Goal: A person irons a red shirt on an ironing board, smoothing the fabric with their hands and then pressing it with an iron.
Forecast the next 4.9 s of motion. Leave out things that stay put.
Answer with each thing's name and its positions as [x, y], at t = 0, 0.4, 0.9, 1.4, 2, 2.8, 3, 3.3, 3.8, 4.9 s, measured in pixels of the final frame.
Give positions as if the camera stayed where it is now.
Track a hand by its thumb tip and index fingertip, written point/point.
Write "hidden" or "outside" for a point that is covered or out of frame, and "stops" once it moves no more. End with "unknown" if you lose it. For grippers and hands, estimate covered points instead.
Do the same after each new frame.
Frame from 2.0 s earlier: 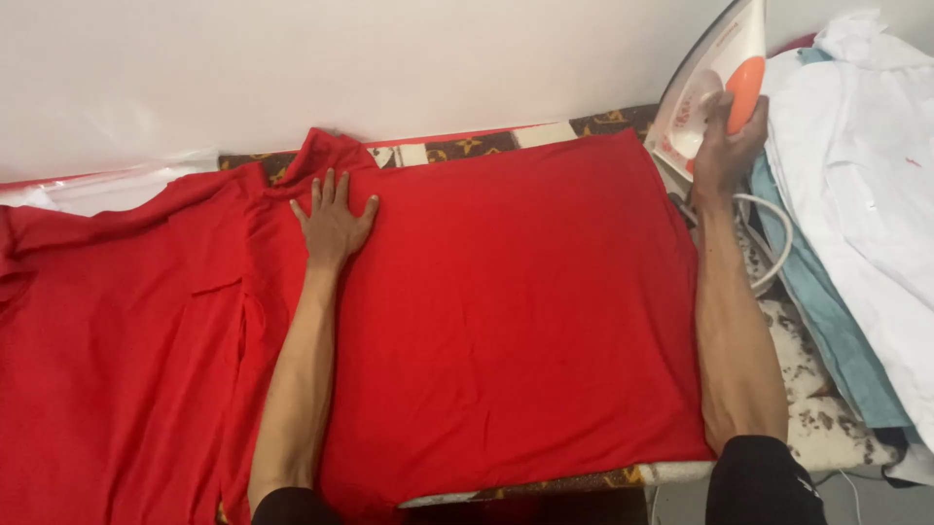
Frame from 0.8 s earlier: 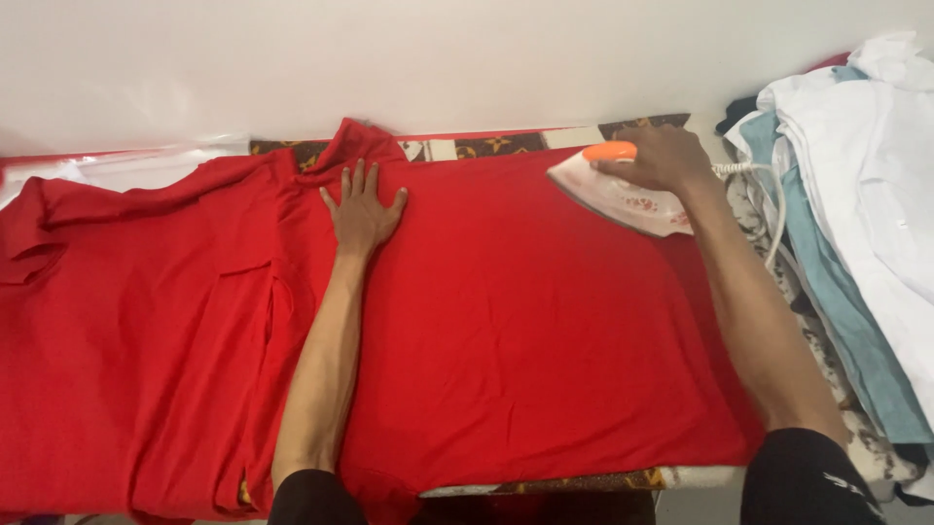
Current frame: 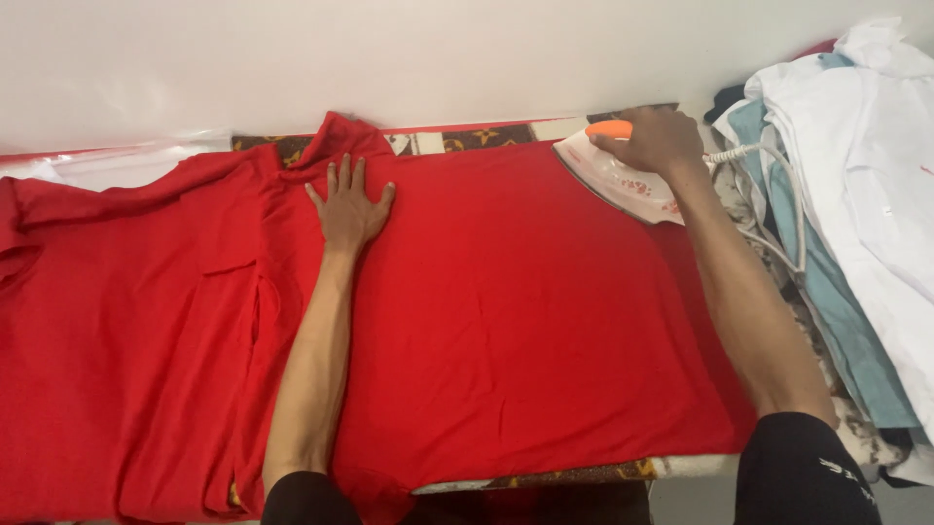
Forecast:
white iron with orange handle: [625, 175] [584, 173] [546, 184] [505, 181] [453, 177] [467, 177] [487, 185] [550, 173] [637, 179] [495, 169]
left hand: [391, 184]/[362, 161] [390, 186]/[361, 162] [388, 187]/[361, 163] [378, 185]/[361, 162] [368, 186]/[358, 161] stops
right hand: [593, 137]/[618, 127] [550, 144]/[577, 132] [513, 175]/[529, 157] [467, 157]/[492, 141] [409, 160]/[434, 140] [428, 154]/[455, 140] [445, 184]/[465, 159] [515, 144]/[540, 135] [601, 149]/[628, 145] [457, 138]/[486, 127]

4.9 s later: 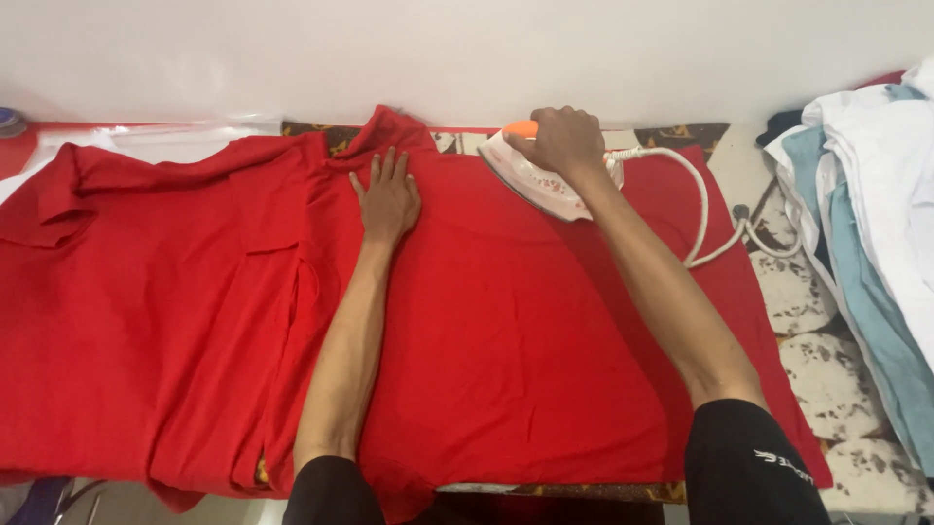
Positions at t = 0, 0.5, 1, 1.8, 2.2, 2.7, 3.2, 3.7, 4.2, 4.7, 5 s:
white iron with orange handle: [540, 174] [514, 175] [496, 176] [698, 187] [712, 239] [713, 292] [709, 193] [725, 220] [742, 275] [761, 321] [749, 354]
right hand: [506, 139]/[535, 132] [479, 152]/[506, 138] [459, 155]/[482, 139] [674, 140]/[715, 145] [677, 228]/[697, 220] [685, 283]/[695, 268] [689, 130]/[727, 166] [688, 203]/[745, 200] [702, 244]/[723, 240] [725, 289]/[746, 284] [745, 371]/[733, 330]

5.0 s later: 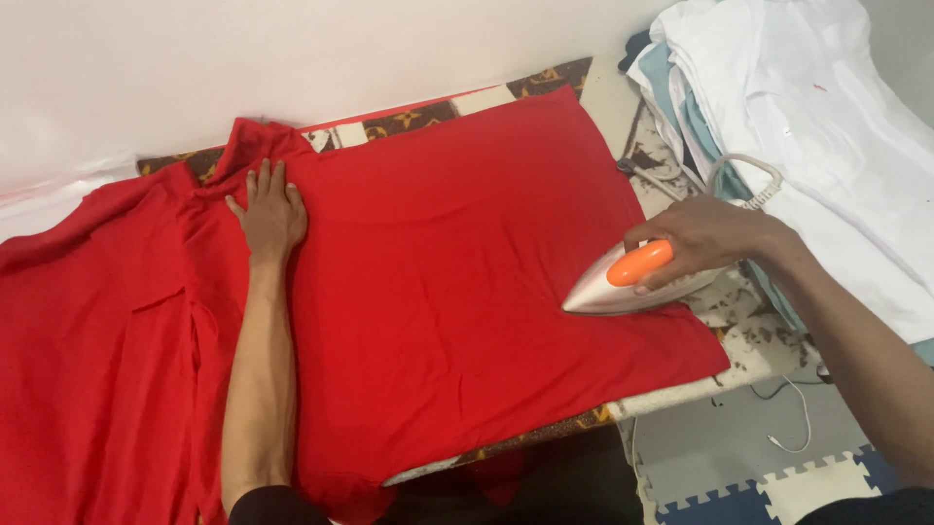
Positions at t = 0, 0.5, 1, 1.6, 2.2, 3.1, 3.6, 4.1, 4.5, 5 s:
white iron with orange handle: [645, 274] [614, 204] [539, 188] [532, 251] [537, 202] [593, 186] [620, 242] [617, 213] [588, 136] [587, 138]
right hand: [642, 291]/[629, 254] [573, 169]/[601, 164] [492, 166]/[513, 150] [496, 244]/[511, 223] [503, 201]/[508, 173] [560, 185]/[573, 162] [601, 246]/[599, 221] [580, 188]/[607, 180] [553, 102]/[597, 107] [549, 120]/[567, 92]

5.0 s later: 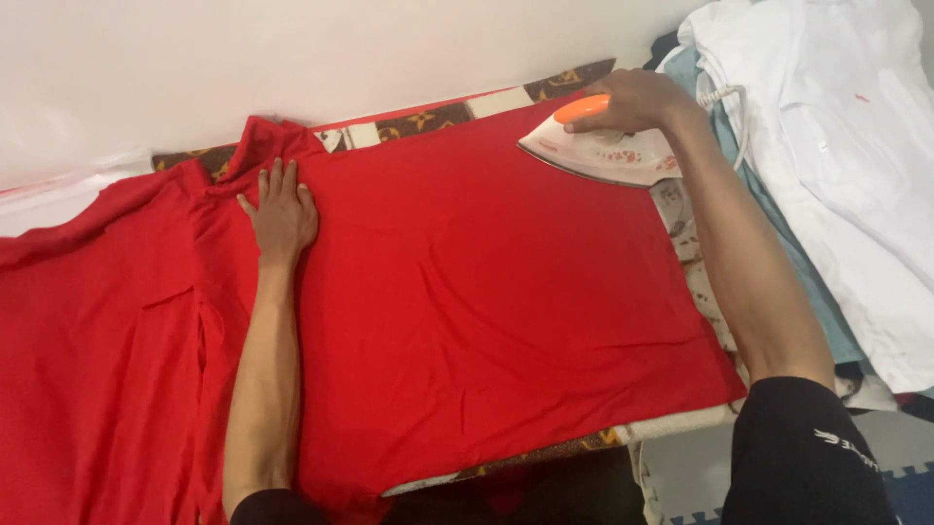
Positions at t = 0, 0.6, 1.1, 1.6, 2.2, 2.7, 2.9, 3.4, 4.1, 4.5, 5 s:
white iron with orange handle: [604, 146] [565, 171] [503, 276] [474, 236] [446, 240] [415, 272] [398, 238] [367, 226] [330, 276] [350, 316] [354, 244]
red crew-neck T-shirt: [450, 292] [450, 292] [450, 292] [450, 292] [450, 292] [441, 307] [442, 299] [435, 300] [433, 307] [439, 326] [428, 311]
left hand: [301, 188]/[291, 162] [300, 188]/[292, 163] [300, 190]/[292, 164] [301, 188]/[293, 162] [280, 176]/[277, 160] [220, 212]/[211, 218] [209, 214]/[205, 220] [204, 210]/[200, 209] [198, 212]/[193, 210] [199, 213]/[193, 209] [204, 226]/[184, 225]
right hand: [565, 126]/[585, 96] [520, 158]/[549, 152] [476, 293]/[477, 266] [428, 223]/[456, 209] [393, 224]/[430, 208] [365, 268]/[403, 250] [341, 223]/[381, 206] [308, 205]/[346, 189] [281, 291]/[306, 259] [298, 328]/[328, 297] [293, 234]/[336, 217]

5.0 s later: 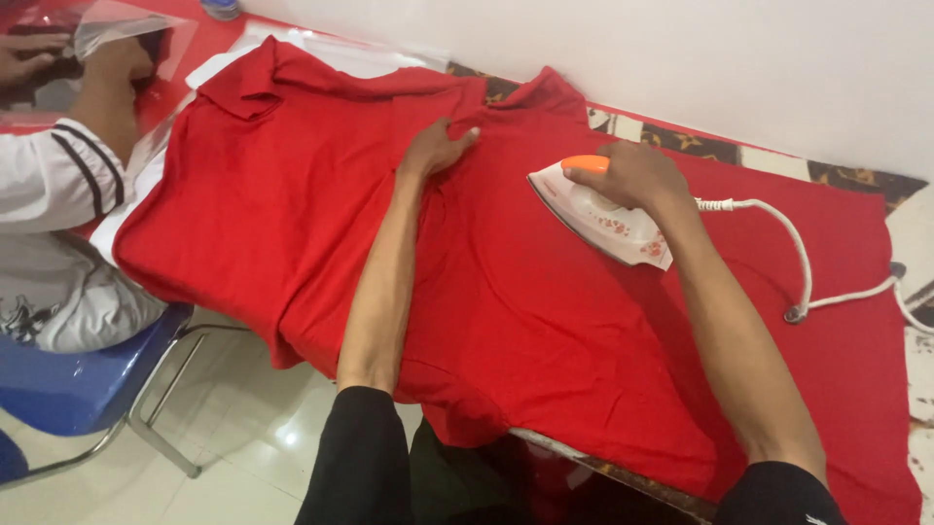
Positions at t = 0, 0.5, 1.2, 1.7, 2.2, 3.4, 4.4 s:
white iron with orange handle: [601, 211] [595, 228] [542, 243] [533, 173] [536, 158] [534, 154] [520, 155]
red crew-neck T-shirt: [620, 303] [620, 303] [612, 308] [597, 300] stops
left hand: [475, 132]/[451, 124] [448, 169]/[437, 155] [438, 156]/[431, 154] [446, 170]/[436, 162] [446, 176]/[439, 163] [493, 111]/[495, 109] [424, 169]/[423, 178]
right hand: [566, 176]/[595, 181] [557, 208]/[580, 199] [502, 238]/[525, 223] [494, 154]/[520, 146] [501, 134]/[528, 131] [498, 125]/[542, 136] [478, 130]/[504, 126]

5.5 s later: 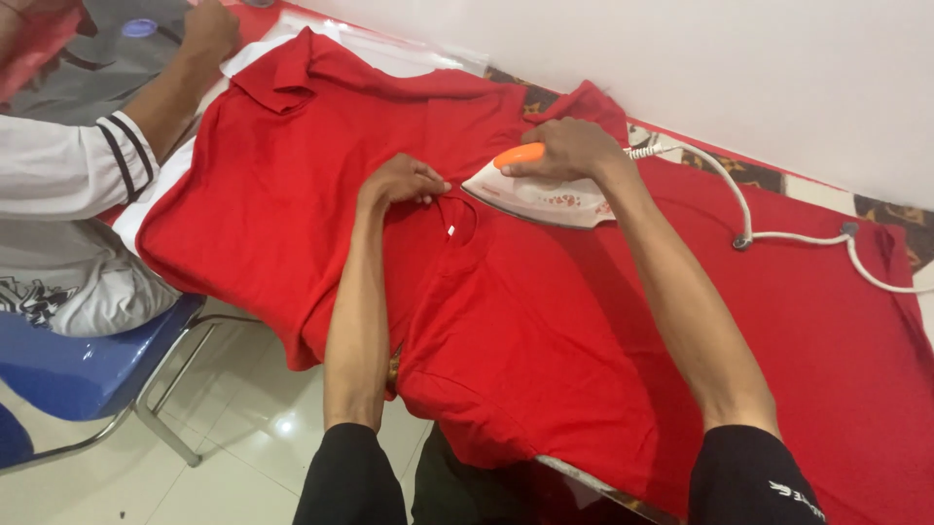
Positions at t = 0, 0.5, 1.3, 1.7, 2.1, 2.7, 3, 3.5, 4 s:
white iron with orange handle: [540, 190] [537, 172] [574, 181] [569, 161] [572, 161] [558, 170] [586, 169] [729, 203] [829, 266]
red crew-neck T-shirt: [625, 324] [618, 321] [621, 319] [627, 321] [630, 318] [628, 317] [634, 319] [641, 313] [643, 320]
right hand: [505, 171]/[525, 162] [503, 124]/[534, 111] [540, 151]/[566, 151] [537, 123]/[577, 132] [540, 141]/[574, 129] [521, 151]/[560, 147] [554, 132]/[589, 130] [704, 152]/[736, 173] [799, 244]/[850, 254]

